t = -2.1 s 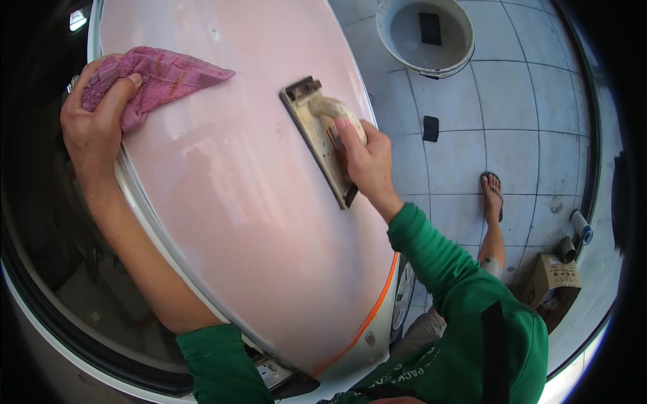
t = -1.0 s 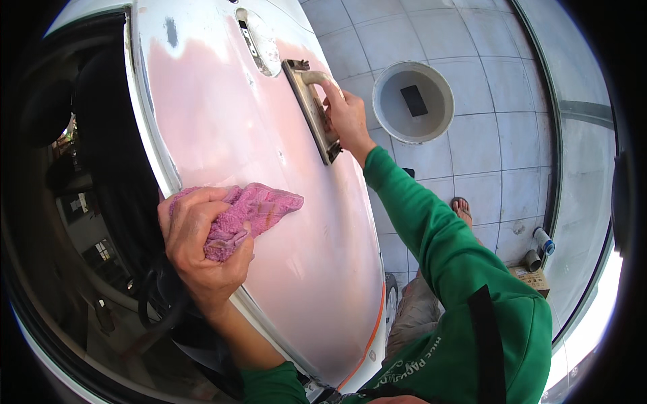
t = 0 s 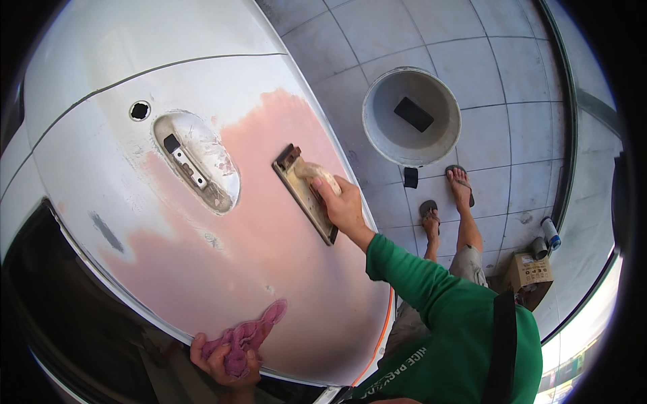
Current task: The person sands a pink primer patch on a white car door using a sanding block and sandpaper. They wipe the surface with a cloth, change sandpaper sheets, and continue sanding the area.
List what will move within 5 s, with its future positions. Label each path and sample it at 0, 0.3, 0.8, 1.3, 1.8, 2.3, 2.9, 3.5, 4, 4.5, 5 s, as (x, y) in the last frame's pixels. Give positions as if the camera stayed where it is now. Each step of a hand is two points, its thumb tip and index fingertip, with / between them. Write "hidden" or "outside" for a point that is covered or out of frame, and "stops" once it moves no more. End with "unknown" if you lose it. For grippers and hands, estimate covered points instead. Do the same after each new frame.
hand sanding block with cream handle: (306, 192) (307, 194) (313, 170) (323, 177) (326, 168) (334, 175) (449, 268) (453, 367) (436, 401) (411, 396) outside
pink cloth: (243, 336) (242, 335) (238, 333) (234, 332) (236, 330) (239, 331) (231, 339) (254, 353) stops
left hand: (247, 350)/(225, 347) (241, 349)/(221, 345) (237, 347)/(215, 343) (230, 344)/(208, 339) (231, 344)/(210, 339) (230, 342)/(211, 338) (232, 330)/(215, 327) (287, 350)/(240, 356) (394, 403)/(384, 400) (392, 389)/(391, 384) (366, 401)/(376, 403)
right hand: (314, 178)/(318, 190) (315, 185)/(319, 196) (322, 155)/(323, 170) (334, 161)/(330, 172) (335, 160)/(335, 173) (339, 157)/(339, 170) (476, 240)/(453, 265) (443, 382)/(450, 352) (435, 389)/(433, 388) (424, 387)/(403, 390) (394, 402)/outside

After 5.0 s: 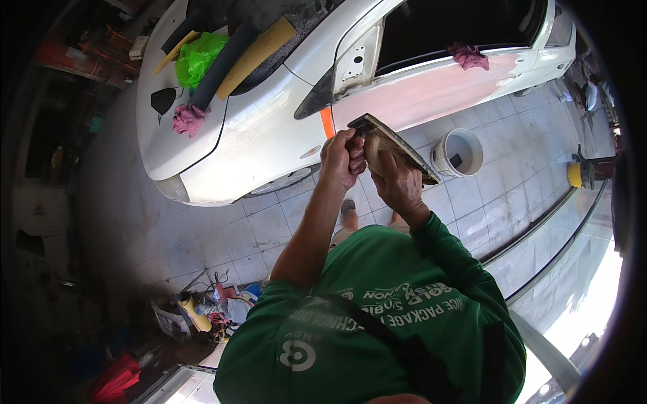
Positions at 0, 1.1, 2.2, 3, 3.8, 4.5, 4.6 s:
hand sanding block with cream handle: (392, 149) (447, 161) (452, 145) (428, 124) (440, 132) (429, 133) (427, 133)
left hand: (350, 128)/(356, 143) (428, 145)/(414, 141) (411, 169)/(403, 163) (398, 144)/(392, 124) (394, 156)/(393, 167) (425, 132)/(418, 115) (425, 132)/(418, 116)
right hand: (373, 167)/(379, 151) (426, 174)/(434, 160) (445, 122)/(444, 125) (402, 129)/(412, 124) (413, 135)/(421, 128) (390, 148)/(397, 135) (388, 150)/(396, 135)

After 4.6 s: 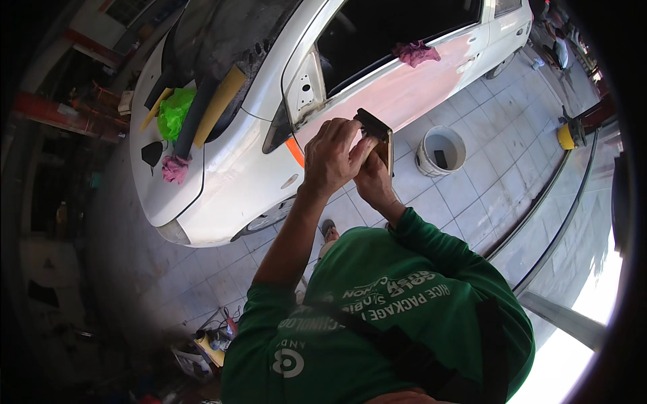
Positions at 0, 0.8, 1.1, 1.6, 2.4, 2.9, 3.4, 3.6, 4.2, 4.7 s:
hand sanding block with cream handle: (376, 139) (340, 157) (326, 163) (319, 172) (317, 190) (324, 188) (329, 187) (328, 192) (287, 152) (282, 159)
left hand: (369, 139)/(358, 126) (341, 160)/(334, 159) (335, 174)/(321, 167) (324, 181)/(310, 174) (313, 184)/(300, 168) (320, 173)/(316, 175) (319, 168)/(316, 171) (314, 163)/(314, 171) (265, 151)/(275, 152) (254, 155)/(267, 157)
right hand: (347, 164)/(352, 149) (339, 202)/(337, 182) (339, 152)/(349, 142) (340, 152)/(350, 158) (329, 197)/(309, 145) (336, 200)/(315, 150) (337, 196)/(320, 147) (334, 193)/(318, 148) (335, 197)/(326, 166) (338, 184)/(334, 177)

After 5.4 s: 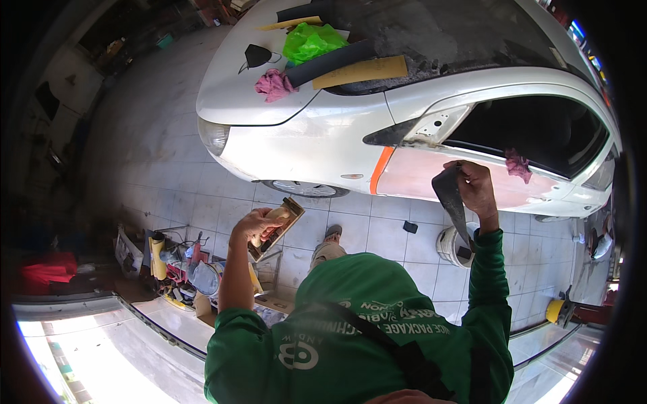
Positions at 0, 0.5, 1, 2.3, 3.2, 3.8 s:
hand sanding block with cream handle: (274, 228) (263, 243) (258, 235) (315, 348) (352, 280) (391, 184)
worn sandpaper strip with yellow backing: (452, 202) (280, 91) (332, 38) (279, 280) hidden hidden
left hand: (286, 220)/(282, 220) (270, 235)/(266, 237) (264, 229)/(261, 233) (317, 344)/(317, 348) (268, 308)/(267, 308) (375, 226)/(386, 200)
right hand: (460, 171)/(451, 166) (324, 51)/(325, 54) (357, 24)/(365, 25) (279, 273)/(281, 273) (257, 292)/(266, 290) (389, 195)/(395, 185)

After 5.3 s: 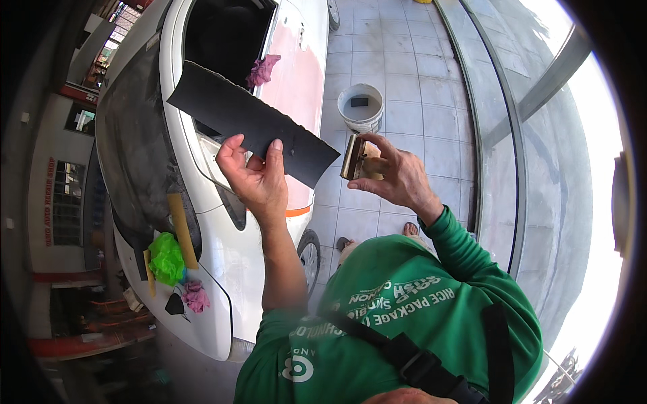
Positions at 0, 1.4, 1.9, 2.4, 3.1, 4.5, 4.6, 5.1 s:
hand sanding block with cream handle: (362, 160) (374, 141) (369, 143) (372, 144) (372, 147) (391, 161) (391, 160) (386, 162)
dark gray sandpaper strip: (253, 123) (295, 74) (302, 66) (281, 103) (282, 107) (276, 105) (277, 104) (266, 111)
left hand: (277, 142)/(239, 133) (355, 124)/(345, 117) (351, 121)/(341, 116) (350, 125)/(339, 120) (351, 129)/(341, 119) (363, 172)/(344, 108) (364, 172)/(345, 108) (355, 167)/(339, 111)
right hand: (352, 187)/(364, 137) (356, 159)/(376, 115) (356, 163)/(371, 118) (354, 164)/(371, 118) (355, 167)/(371, 121) (371, 180)/(379, 126) (371, 180)/(380, 126) (377, 163)/(377, 149)

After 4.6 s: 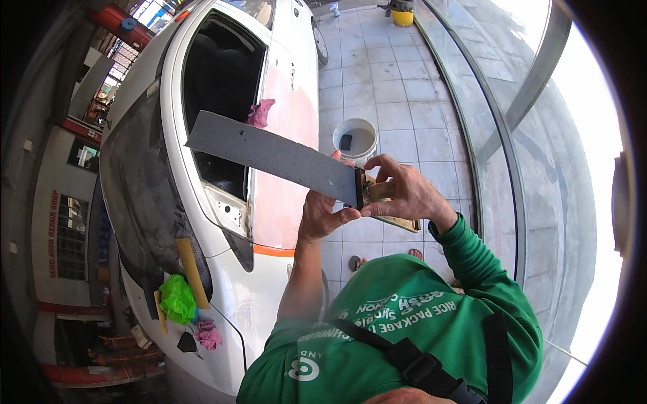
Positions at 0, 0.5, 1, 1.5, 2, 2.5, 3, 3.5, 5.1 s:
hand sanding block with cream handle: (382, 200) (377, 202) (374, 200) (370, 193) (370, 194) (368, 198) (362, 191) (363, 200) (355, 199)
dark gray sandpaper strip: (273, 157) (264, 164) (259, 160) (258, 158) (253, 161) (253, 157) (263, 174) (265, 163) (253, 158)
left hand: (357, 214)/(336, 155) (349, 211)/(330, 158) (352, 208)/(331, 156) (349, 202)/(329, 152) (349, 205)/(324, 154) (348, 205)/(325, 153) (356, 207)/(331, 160) (352, 209)/(330, 164) (338, 208)/(314, 156)
right hand: (365, 220)/(369, 168) (368, 205)/(368, 191) (359, 191)/(365, 178) (358, 182)/(362, 172) (364, 189)/(353, 174) (361, 188)/(351, 176) (360, 183)/(365, 180) (356, 190)/(356, 182) (349, 189)/(349, 183)

